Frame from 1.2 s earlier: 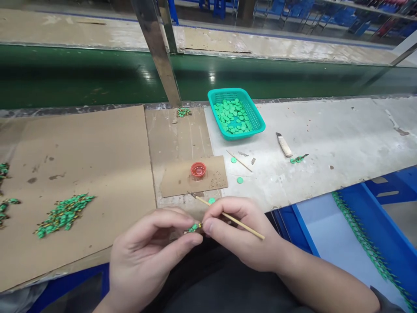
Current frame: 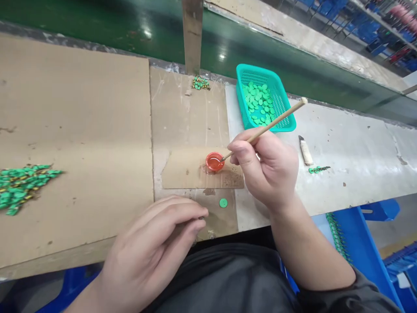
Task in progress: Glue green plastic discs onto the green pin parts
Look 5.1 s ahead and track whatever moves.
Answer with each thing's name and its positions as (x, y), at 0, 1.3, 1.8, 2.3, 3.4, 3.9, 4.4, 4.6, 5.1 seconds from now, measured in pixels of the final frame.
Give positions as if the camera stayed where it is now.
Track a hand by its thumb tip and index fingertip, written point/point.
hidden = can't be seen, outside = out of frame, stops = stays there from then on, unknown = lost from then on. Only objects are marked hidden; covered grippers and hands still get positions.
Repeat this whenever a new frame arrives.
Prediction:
wooden glue applicator with needle tip: (261, 132) (295, 197) (281, 202) (285, 208) (279, 220) (281, 214) (262, 155) (255, 136) (275, 145)
left hand: (193, 222)/(204, 215) (206, 234)/(215, 231) (214, 230)/(222, 228) (213, 233)/(221, 231) (215, 233)/(224, 227) (213, 231)/(223, 227) (210, 230)/(223, 226) (209, 230)/(220, 229) (209, 231)/(220, 229)
right hand: (233, 140)/(230, 159) (269, 199)/(250, 191) (248, 199)/(240, 198) (249, 200)/(241, 197) (240, 214)/(233, 213) (257, 215)/(242, 209) unknown

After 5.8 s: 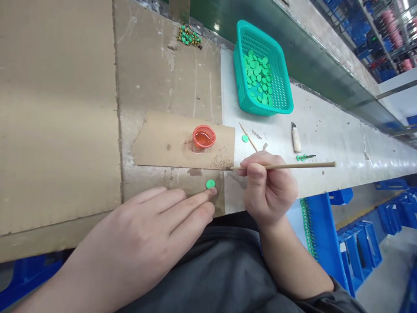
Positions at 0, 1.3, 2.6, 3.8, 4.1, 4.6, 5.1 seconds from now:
wooden glue applicator with needle tip: (279, 167) (279, 196) (272, 156) (274, 166) (274, 171) (258, 149) (244, 145)
green and gold pin part: hidden hidden (205, 185) (215, 184) (216, 186) (231, 187) (224, 186)
left hand: (195, 213)/(206, 212) (194, 218)/(209, 209) (196, 187)/(193, 182) (211, 184)/(212, 185) (212, 189)/(214, 189) (213, 188)/(216, 186) (204, 189)/(209, 181)
right hand: (252, 169)/(242, 171) (237, 192)/(227, 198) (262, 178)/(261, 172) (258, 180)/(261, 178) (259, 182)/(262, 185) (249, 180)/(241, 182) (241, 179)/(226, 175)

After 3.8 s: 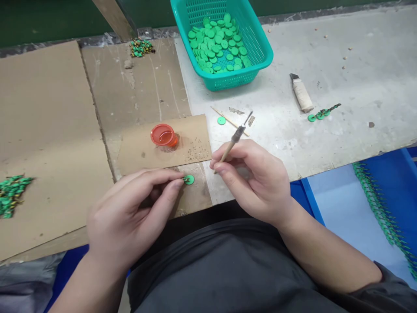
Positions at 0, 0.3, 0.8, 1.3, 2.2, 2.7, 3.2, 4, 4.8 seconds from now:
wooden glue applicator with needle tip: (232, 144) (233, 151) (191, 133) (178, 133) (204, 139) (195, 149) (191, 154) (264, 156) (305, 180)
green plastic disc: (189, 179) (189, 179) (191, 179) (189, 179) (192, 181) (191, 182) (190, 183) (188, 184) (270, 135)
green and gold pin part: (184, 179) (186, 181) (192, 181) (191, 180) (192, 183) hidden hidden (178, 186) (308, 124)
left hand: (178, 181)/(182, 181) (182, 185)/(183, 185) (183, 184)/(186, 181) (178, 186)/(180, 177) (181, 182)/(185, 180) (181, 182)/(185, 182) (180, 182)/(184, 183) (172, 184)/(166, 183) (287, 122)/(260, 130)
right hand: (217, 167)/(212, 164) (218, 169)/(213, 172) (192, 171)/(183, 174) (190, 170)/(177, 170) (197, 178)/(188, 189) (191, 184)/(182, 194) (185, 185)/(177, 185) (237, 170)/(239, 177) (290, 185)/(286, 188)

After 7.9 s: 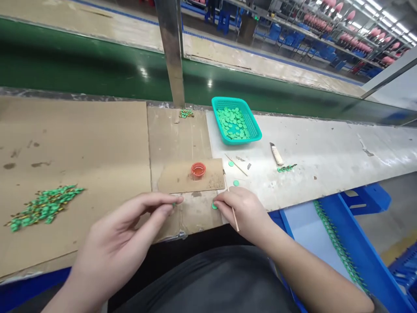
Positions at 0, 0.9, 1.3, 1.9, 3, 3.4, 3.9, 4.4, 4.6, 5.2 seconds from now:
wooden glue applicator with needle tip: (232, 207) (230, 202) (235, 161) (238, 133) (212, 153) (236, 166) (257, 204) (247, 220) stops
green and gold pin part: (175, 205) (189, 203) hidden hidden hidden hidden hidden hidden hidden hidden
left hand: (168, 207)/(167, 205) (178, 203)/(182, 204) (188, 208)/(192, 207) (195, 230)/(211, 212) (206, 225)/(214, 207) (206, 225)/(214, 208) (208, 227)/(214, 212) (209, 231)/(211, 231) (209, 232)/(209, 236) (209, 234)/(211, 230)
right hand: (217, 204)/(216, 210) (212, 207)/(214, 205) (227, 159)/(217, 158) (227, 145)/(223, 152) (196, 164)/(201, 171) (219, 173)/(219, 177) (227, 196)/(222, 194) (221, 210)/(218, 211) (221, 209)/(216, 210) (221, 208)/(215, 208)

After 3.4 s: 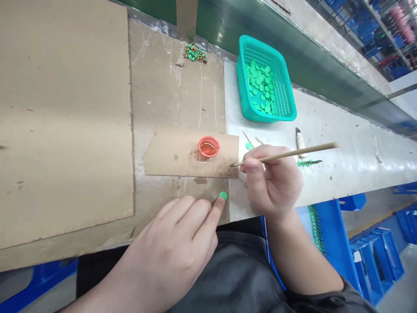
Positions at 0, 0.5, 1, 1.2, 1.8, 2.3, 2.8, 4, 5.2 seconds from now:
wooden glue applicator with needle tip: (283, 155) (317, 228) (291, 244) (287, 240) (286, 239) (303, 206) (320, 171) (272, 119) (308, 159)
left hand: (210, 221)/(222, 201) (212, 225)/(221, 205) (212, 228)/(213, 225) (212, 229)/(210, 231) (212, 231)/(213, 225) (210, 226)/(219, 210) (210, 223)/(222, 201) (211, 220)/(222, 199) (211, 223)/(221, 205)
right hand: (250, 160)/(245, 165) (252, 194)/(247, 192) (241, 213)/(233, 212) (240, 211)/(231, 211) (239, 209)/(231, 208) unknown

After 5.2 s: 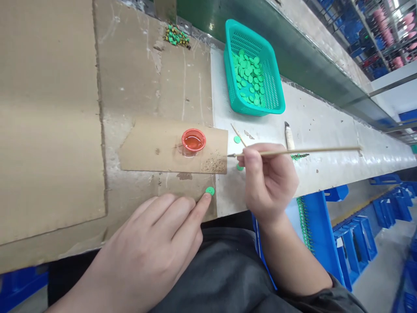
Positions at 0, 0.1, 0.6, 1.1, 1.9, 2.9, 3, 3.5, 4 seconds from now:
wooden glue applicator with needle tip: (292, 152) (296, 201) (283, 231) (279, 227) (293, 206) (278, 164) (280, 163) (265, 165) (264, 166)
green and gold pin part: hidden hidden hidden hidden hidden (200, 206) (201, 199) (208, 191) (208, 191)
left hand: (195, 222)/(206, 202) (197, 221)/(208, 200) (197, 222)/(208, 198) (195, 223)/(210, 203) (192, 223)/(208, 196) (185, 209)/(190, 202) (188, 197)/(188, 192) (202, 192)/(206, 190) (200, 195)/(207, 191)
right hand: (246, 157)/(241, 158) (241, 188)/(235, 186) (229, 207)/(221, 205) (226, 206)/(219, 203) (250, 194)/(243, 189) (265, 176)/(274, 171) (264, 175)/(285, 164) (256, 185)/(255, 179) (258, 184)/(255, 181)

